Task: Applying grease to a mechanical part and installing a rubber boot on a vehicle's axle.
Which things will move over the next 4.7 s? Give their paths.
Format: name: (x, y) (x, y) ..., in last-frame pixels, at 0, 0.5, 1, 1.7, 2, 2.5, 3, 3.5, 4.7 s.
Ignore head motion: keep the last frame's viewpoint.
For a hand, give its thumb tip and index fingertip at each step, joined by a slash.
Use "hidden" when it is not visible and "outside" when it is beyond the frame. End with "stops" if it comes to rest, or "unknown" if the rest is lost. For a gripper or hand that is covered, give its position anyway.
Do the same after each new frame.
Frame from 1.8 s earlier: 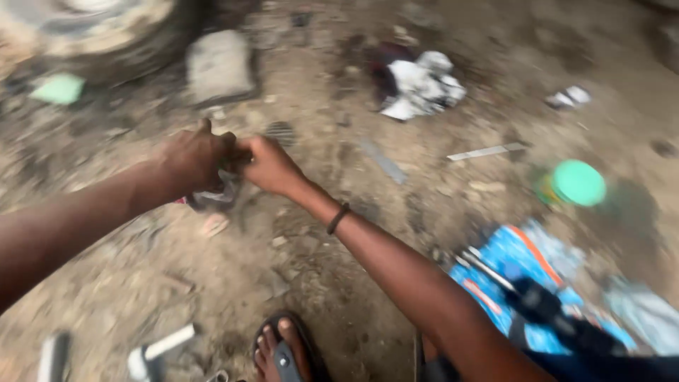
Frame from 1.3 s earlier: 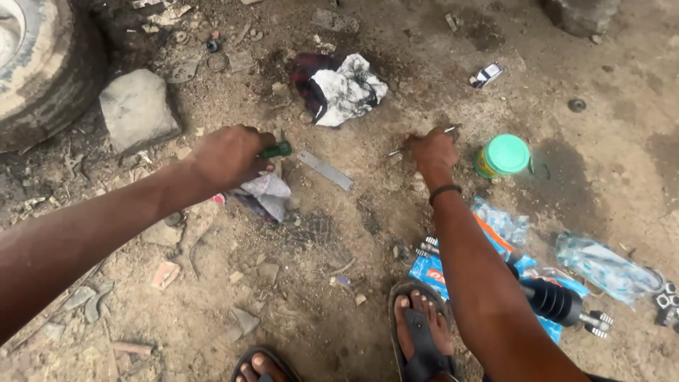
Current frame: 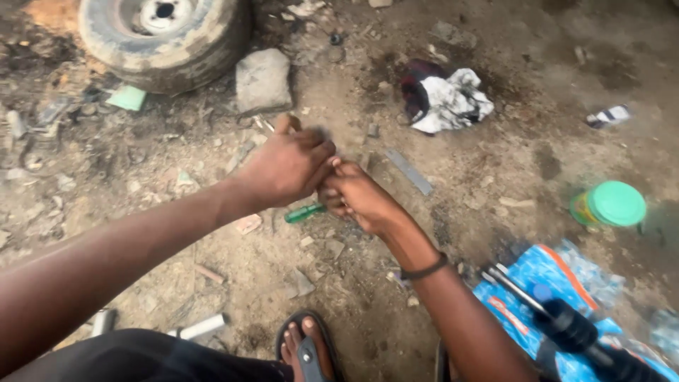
grey and red patterned rag: (269, 198) (220, 178) (294, 194) (312, 159) (351, 192) (342, 167) (329, 162) (329, 106) (368, 187)
green screwdriver handle: (303, 213) (303, 213) (303, 213) (303, 213) (303, 213) (303, 213) (303, 213) (303, 213) (306, 189)
steel screwdriver shaft: (302, 149) (321, 172) (259, 128) (252, 101) (190, 78) (252, 98) (257, 96) hidden (295, 172)
left hand: (335, 166)/(329, 154) (232, 142)/(235, 135) (289, 142)/(304, 153) (282, 121)/(294, 132) (215, 68)/(234, 90) (259, 97)/(273, 104) (285, 97)/(294, 112) (305, 150)/(311, 143) (305, 197)/(309, 192)
right hand: (323, 175)/(322, 181) (327, 181)/(318, 188) (294, 191)/(294, 164) (308, 159)/(315, 139) (347, 172)/(351, 153) (346, 162)/(342, 152) (342, 150)/(338, 147) (322, 99)/(320, 91) (354, 174)/(369, 160)

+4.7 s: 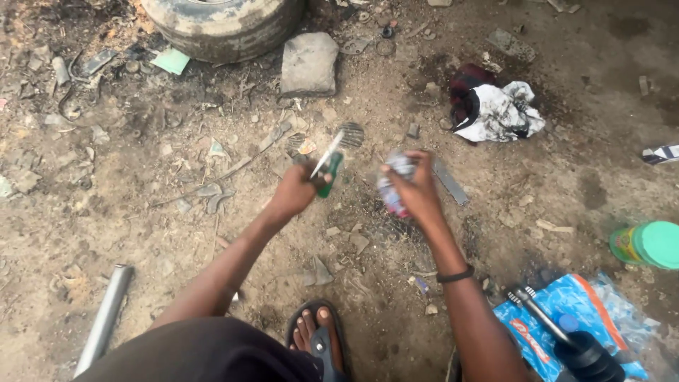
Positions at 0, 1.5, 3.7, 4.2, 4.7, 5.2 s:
grey and red patterned rag: (397, 183) hidden outside outside outside outside
green screwdriver handle: (330, 174) (341, 150) hidden hidden hidden hidden
steel screwdriver shaft: (327, 155) (283, 69) hidden hidden hidden hidden
left hand: (328, 181)/(332, 177) (285, 67)/(294, 68) unknown
right hand: (386, 167)/(402, 155) (329, 160)/(344, 166) unknown

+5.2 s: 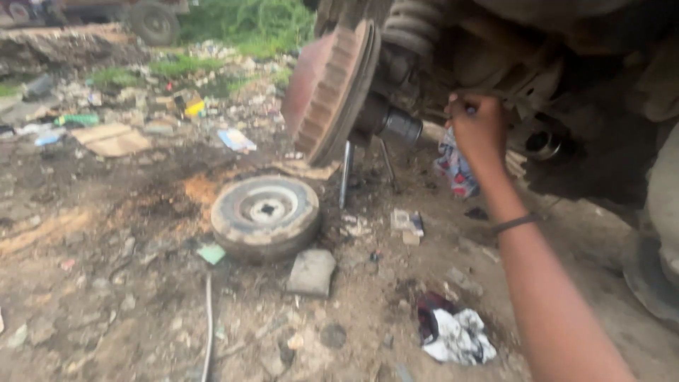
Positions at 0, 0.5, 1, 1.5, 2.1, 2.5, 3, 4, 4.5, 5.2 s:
grey and red patterned rag: (456, 164) (450, 169) (443, 173) (437, 176) (399, 172) (405, 173) (429, 165) (410, 127) (435, 127) (432, 126)
green screwdriver handle: hidden outside outside (250, 311) (332, 210) (355, 191) (380, 162) (405, 162) (401, 164) (403, 169)
steel screwdriver shaft: hidden outside outside (267, 262) (341, 163) (343, 146) hidden hidden hidden hidden
long curved metal bar: (209, 334) (281, 290) stops
left hand: (86, 349)/(94, 356) outside outside (263, 305)/(260, 307) (344, 211)/(348, 215) (368, 159)/(373, 165) (377, 127)/(382, 133) (400, 121)/(392, 133) (398, 122)/(392, 132) (401, 127)/(394, 137)
right hand: (454, 97)/(449, 112) (407, 228)/(417, 226) (390, 210)/(400, 207) (432, 124)/(422, 128) (426, 100)/(395, 112) (410, 105)/(391, 121) (419, 93)/(426, 109) (380, 51)/(406, 48) (398, 66)/(402, 55) (411, 86)/(413, 77)

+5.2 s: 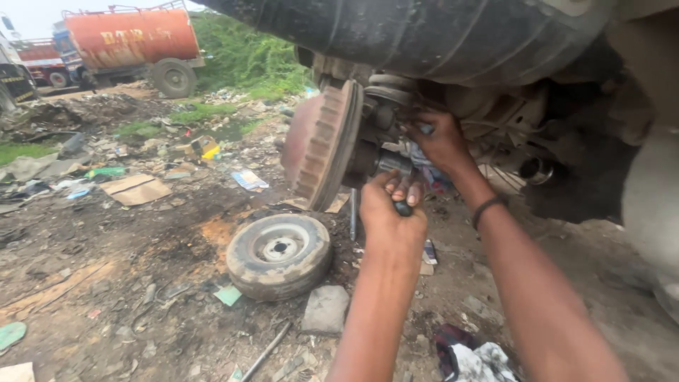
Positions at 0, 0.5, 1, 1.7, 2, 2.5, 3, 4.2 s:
grey and red patterned rag: (426, 164) (456, 160) (452, 161) hidden hidden hidden (442, 230) (430, 272)
green screwdriver handle: (402, 207) (391, 216) (387, 209) (391, 215) (394, 217) (393, 212) (386, 215) (334, 264)
short metal pin: hidden hidden (419, 121) (421, 130) (421, 129) (421, 127) (435, 174) (383, 250)
left hand: (392, 170)/(384, 182) (396, 180)/(385, 185) (386, 174)/(375, 181) (389, 177)/(378, 185) (393, 179)/(384, 186) (392, 176)/(381, 185) (385, 189)/(383, 186) (355, 245)/(353, 242)
right hand: (401, 127)/(403, 118) (420, 129)/(415, 119) (415, 129)/(413, 118) (415, 135)/(414, 120) (420, 138)/(420, 120) (423, 131)/(425, 116) (430, 184)/(439, 178) (390, 248)/(391, 246)

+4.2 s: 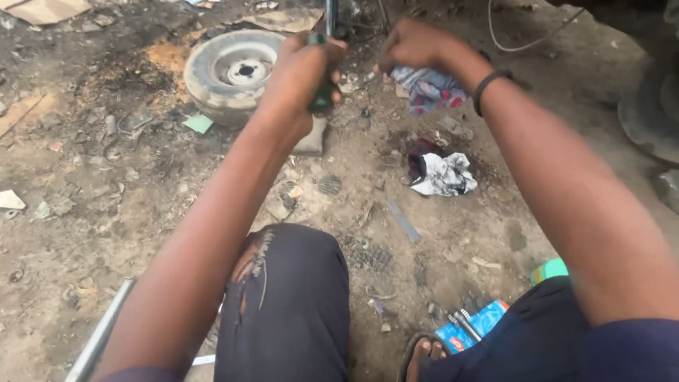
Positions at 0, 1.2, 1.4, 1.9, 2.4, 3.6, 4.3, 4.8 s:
grey and red patterned rag: (430, 88) (290, 250) (287, 295) (284, 302) (291, 285) (359, 359) stops
green screwdriver handle: (319, 74) (264, 303) (250, 371) (241, 378) outside stops
steel screwdriver shaft: hidden (230, 249) (211, 318) (244, 313) stops
green grease tub: (545, 275) (545, 275) (545, 275) (545, 275) (545, 275) (545, 275) (545, 275) (564, 222)
round green lid: (557, 268) (557, 268) (557, 268) (557, 268) (557, 268) (557, 268) (557, 268) (571, 231)
small blue block: hidden hidden hidden hidden hidden (514, 283) (459, 184) hidden
short metal pin: (372, 75) (234, 259) (220, 309) outside hidden hidden hidden hidden
left hand: (344, 51)/(341, 49) (224, 274)/(234, 268) (203, 325)/(214, 320) outside (277, 280)/(261, 251) (456, 284)/(460, 275) (462, 191)/(455, 187) (416, 196)/(431, 191)
right hand: (382, 71)/(383, 71) (239, 249)/(241, 250) (226, 305)/(227, 304) (227, 297)/(231, 299) (271, 239)/(274, 257) (507, 277)/(514, 279) (587, 269)/(608, 229) (554, 269)/(577, 250)

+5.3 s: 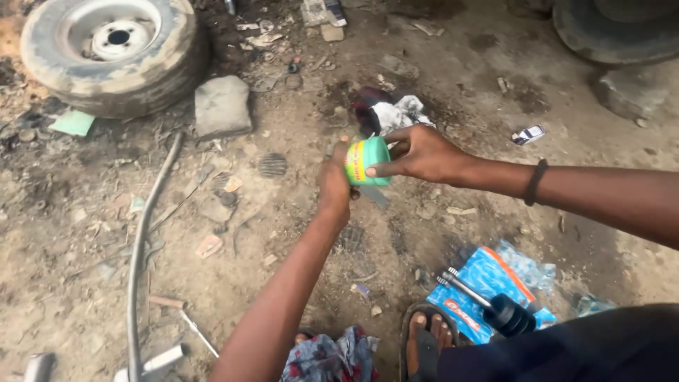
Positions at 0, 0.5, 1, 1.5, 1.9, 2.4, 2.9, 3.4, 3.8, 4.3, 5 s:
green grease tub: (363, 162) (309, 172) (316, 174) (341, 166) (381, 160) (393, 167) (384, 167) (352, 165) (358, 166) (362, 162) (358, 170)
round green lid: (379, 160) (407, 171) (432, 213) stops
small blue block: hidden hidden hidden hidden (372, 204) (335, 175) (311, 177) (338, 150) (343, 168) (346, 172) (358, 149)
left hand: (341, 138)/(361, 157) (287, 165)/(322, 166) (293, 176)/(324, 169) (317, 170)/(353, 162) (363, 191)/(372, 189) (345, 179)/(344, 178) (316, 188)/(312, 181) (324, 153)/(331, 147) (328, 164)/(339, 161) (340, 179)/(336, 170) (339, 153)/(347, 146)
right hand: (373, 174)/(378, 147) (404, 191)/(397, 149) (392, 168)/(381, 151) (378, 195)/(371, 148) (384, 199)/(375, 149) (401, 204)/(382, 164) (394, 202)/(370, 163) (364, 202)/(340, 164) (374, 206)/(345, 165) (376, 201)/(345, 156) (381, 208)/(352, 167)

